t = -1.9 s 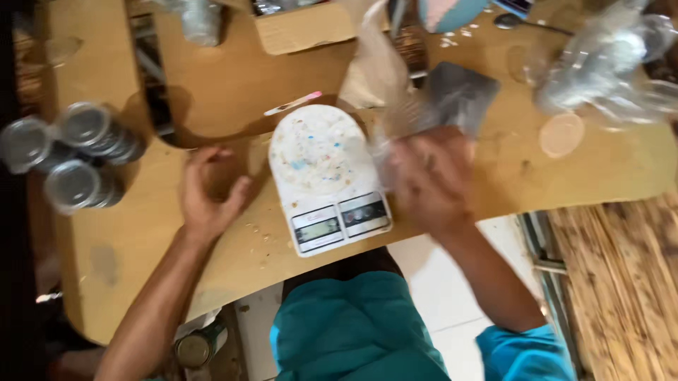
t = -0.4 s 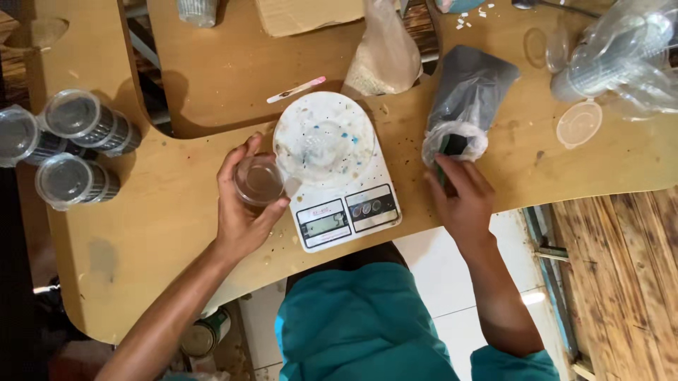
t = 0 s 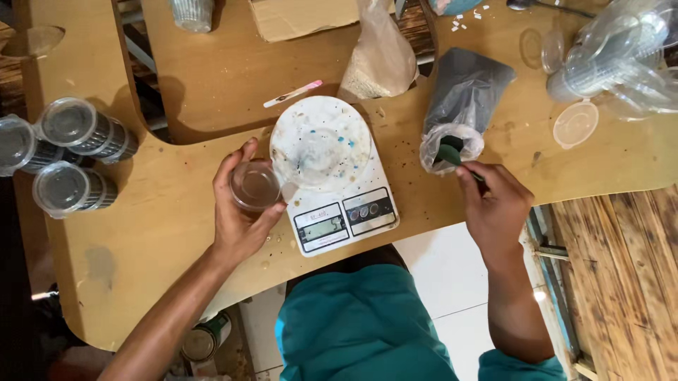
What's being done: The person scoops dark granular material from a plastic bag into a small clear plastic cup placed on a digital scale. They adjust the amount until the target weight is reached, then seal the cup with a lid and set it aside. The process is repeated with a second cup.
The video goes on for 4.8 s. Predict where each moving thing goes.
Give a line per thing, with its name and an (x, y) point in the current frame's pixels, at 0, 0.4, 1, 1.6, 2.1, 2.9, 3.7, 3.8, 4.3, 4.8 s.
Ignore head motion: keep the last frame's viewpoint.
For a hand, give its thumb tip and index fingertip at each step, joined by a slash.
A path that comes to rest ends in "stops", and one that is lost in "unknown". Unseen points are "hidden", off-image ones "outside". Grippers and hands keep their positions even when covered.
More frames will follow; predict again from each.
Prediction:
green plastic spoon: (459, 163) (455, 158) (457, 163) (426, 179) (325, 178) (471, 164) (461, 162) (460, 162) (455, 161) (462, 178)
right hand: (459, 165)/(460, 164) (441, 150)/(441, 145) (451, 159)/(448, 159) (420, 186)/(420, 186) (335, 185)/(324, 182) (474, 167)/(470, 173) (452, 151)/(446, 147) (452, 150)/(446, 146) (453, 155)/(448, 155) (458, 181)/(455, 180)

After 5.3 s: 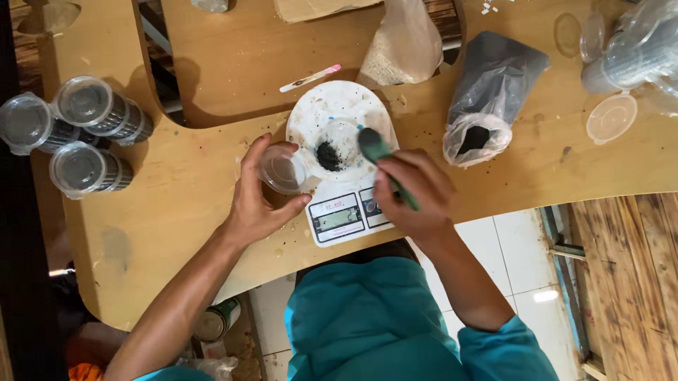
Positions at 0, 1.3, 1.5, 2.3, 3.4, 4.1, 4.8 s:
green plastic spoon: (382, 161) (346, 142) (374, 145) (494, 152) (483, 155) (433, 165) (424, 153)
right hand: (383, 171)/(378, 166) (347, 153)/(330, 143) (371, 158)/(363, 146) (476, 134)/(472, 143) (473, 153)/(472, 145) (422, 165)/(419, 163) (414, 157)/(411, 151)

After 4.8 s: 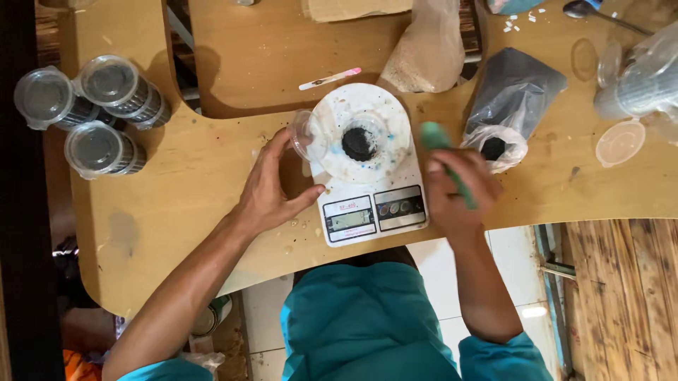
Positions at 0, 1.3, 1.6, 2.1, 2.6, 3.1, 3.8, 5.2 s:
green plastic spoon: (445, 159) (500, 167) (503, 169) (518, 185) (448, 169) (387, 165) (507, 175) (499, 166)
left hand: (319, 188)/(291, 129) (315, 179)/(282, 119) (315, 181)/(283, 122) (317, 182)/(283, 125) (317, 186)/(290, 129) (317, 186)/(293, 130) (312, 173)/(291, 124) (306, 168)/(285, 120)
right hand: (434, 162)/(432, 156) (491, 152)/(491, 147) (494, 157)/(494, 151) (509, 185)/(508, 180) (441, 168)/(437, 166) (387, 162)/(372, 154) (506, 181)/(505, 173) (493, 160)/(491, 154)

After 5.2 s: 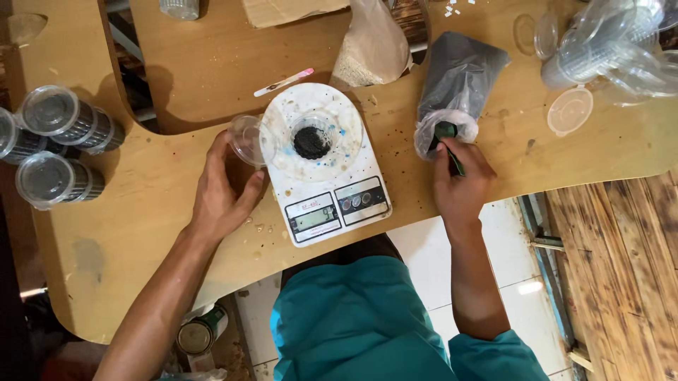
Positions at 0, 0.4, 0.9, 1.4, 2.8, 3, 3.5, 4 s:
green plastic spoon: (449, 148) (451, 145) (450, 151) (449, 167) (487, 158) (476, 152) (464, 150) (462, 150)
right hand: (443, 143)/(440, 138) (444, 140)/(439, 133) (445, 153)/(440, 145) (441, 173)/(439, 168) (482, 156)/(475, 157) (468, 152)/(463, 152) (454, 141)/(451, 133) (452, 140)/(449, 133)

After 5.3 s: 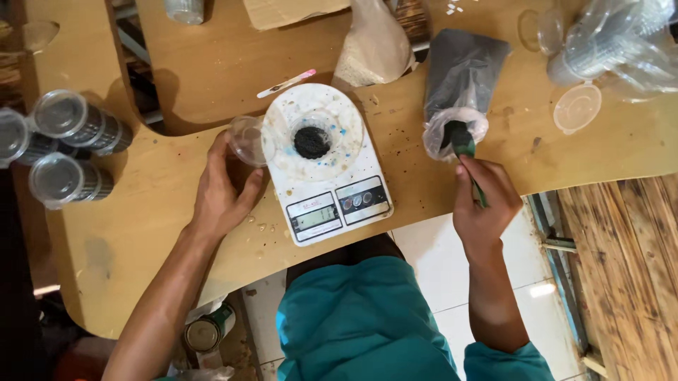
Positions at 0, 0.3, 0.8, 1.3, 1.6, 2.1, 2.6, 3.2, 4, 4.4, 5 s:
green plastic spoon: (466, 159) (431, 164) (336, 151) (391, 144) (491, 148) (474, 145) (464, 149) (465, 152) (372, 149) (331, 146) (482, 161)
left hand: (263, 172)/(231, 127) (263, 171)/(233, 127) (264, 174)/(237, 129) (264, 176)/(236, 129) (266, 172)/(234, 124) (262, 173)/(231, 127) (262, 172)/(232, 127) (262, 172)/(233, 127) (265, 173)/(238, 129) (267, 176)/(241, 132) (268, 177)/(243, 135)
right hand: (460, 164)/(459, 157) (425, 165)/(421, 161) (340, 152)/(328, 150) (383, 150)/(379, 146) (495, 140)/(481, 153) (453, 129)/(452, 132) (451, 133)/(452, 128) (452, 149)/(453, 145) (363, 150)/(360, 146) (334, 146)/(316, 139) (479, 157)/(474, 158)

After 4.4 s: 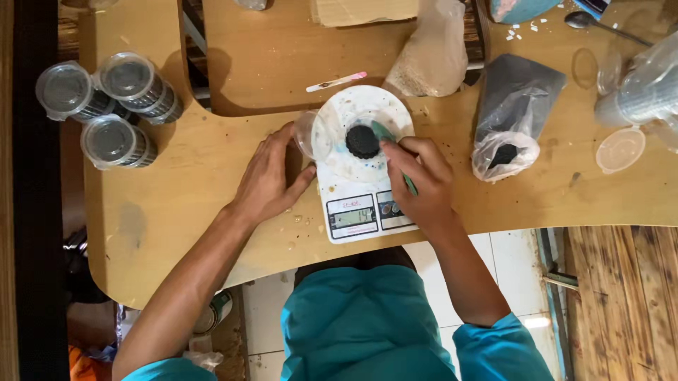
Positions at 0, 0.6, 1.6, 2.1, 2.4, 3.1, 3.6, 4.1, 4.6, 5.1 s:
green plastic spoon: (392, 151) (530, 188) (509, 175) (510, 171) (510, 177) (443, 167) (382, 156) (501, 165) (521, 173) (511, 169)
right hand: (393, 152)/(380, 143) (528, 183)/(521, 184) (501, 154)/(500, 146) (502, 163)/(500, 155) (504, 179)/(503, 172) (436, 166)/(432, 160) (389, 155)/(372, 146) (493, 174)/(492, 161) (511, 160)/(495, 171) (501, 153)/(500, 145)

